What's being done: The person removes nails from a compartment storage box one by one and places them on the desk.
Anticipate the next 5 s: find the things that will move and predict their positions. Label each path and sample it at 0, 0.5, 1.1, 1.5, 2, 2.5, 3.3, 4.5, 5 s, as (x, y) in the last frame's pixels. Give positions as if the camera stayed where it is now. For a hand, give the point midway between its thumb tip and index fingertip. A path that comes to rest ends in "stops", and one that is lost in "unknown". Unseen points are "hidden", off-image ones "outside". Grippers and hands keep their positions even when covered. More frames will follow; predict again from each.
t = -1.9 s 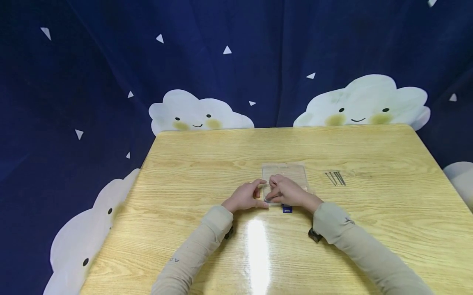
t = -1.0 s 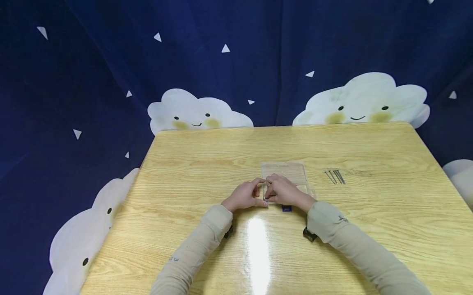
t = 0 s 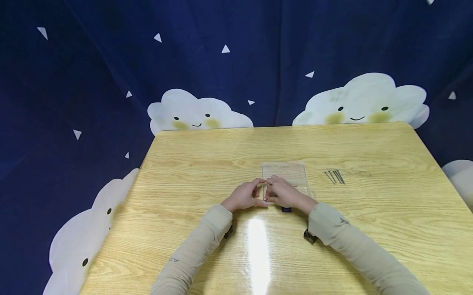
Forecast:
long silver nail: hidden (271, 196) (274, 190) (276, 189) (282, 190) (287, 191) (302, 193) (323, 199) (330, 199)
right hand: (269, 201) (270, 198) (272, 189) (274, 188) (279, 185) (285, 184) (300, 185) (320, 188) (328, 188)

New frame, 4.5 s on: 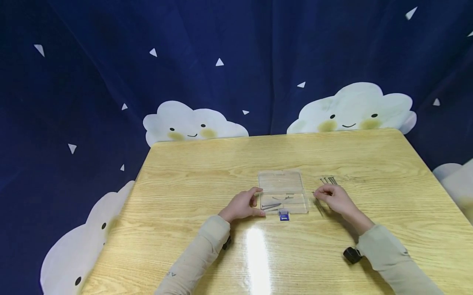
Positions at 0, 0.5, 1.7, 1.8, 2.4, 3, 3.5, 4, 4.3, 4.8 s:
long silver nail: (319, 205) (325, 205) (331, 203) (331, 203) (325, 203) stops
right hand: (316, 194) (323, 194) (328, 196) (328, 197) (329, 194) (324, 191) (313, 192) (303, 195) (298, 194) (289, 196)

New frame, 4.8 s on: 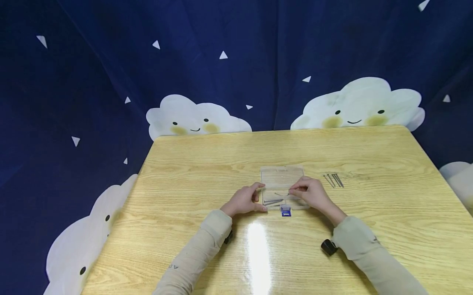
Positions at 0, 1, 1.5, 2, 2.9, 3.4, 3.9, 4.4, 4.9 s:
right hand: (291, 192) (274, 201) (270, 204) stops

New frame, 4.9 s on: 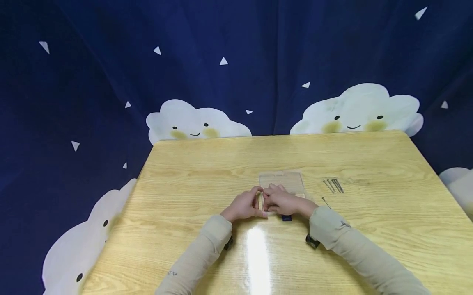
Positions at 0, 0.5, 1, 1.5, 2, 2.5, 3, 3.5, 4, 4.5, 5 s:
long silver nail: hidden hidden hidden hidden (271, 206) (273, 201) (278, 199) (285, 202) (291, 202) (299, 199) (307, 199)
right hand: (268, 212) (268, 212) (268, 213) (268, 212) (269, 206) (271, 202) (276, 199) (283, 197) (288, 196) (296, 194) (303, 193)

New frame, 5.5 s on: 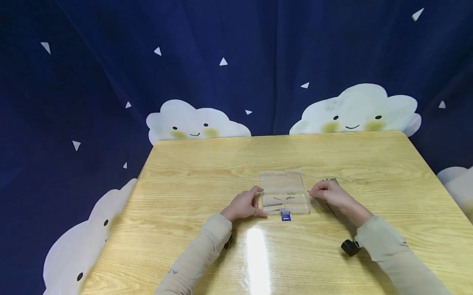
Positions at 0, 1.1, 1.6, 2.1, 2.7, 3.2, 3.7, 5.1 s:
long silver nail: (316, 197) (335, 205) (333, 204) stops
right hand: (312, 193) (330, 196) (330, 198) (330, 197) (332, 196) (328, 194) (313, 195) (281, 203)

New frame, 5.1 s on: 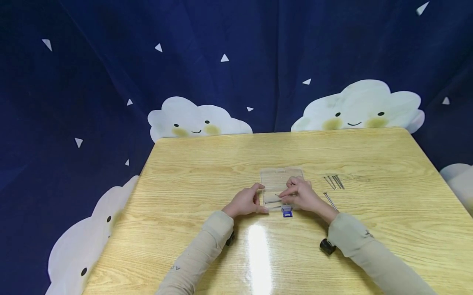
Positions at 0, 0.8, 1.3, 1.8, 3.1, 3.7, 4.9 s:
long silver nail: (274, 202) (273, 203) hidden hidden (273, 198) (277, 196) (288, 190)
right hand: (282, 200) (270, 204) (268, 205) (267, 206) (268, 202) (273, 192) (288, 182)

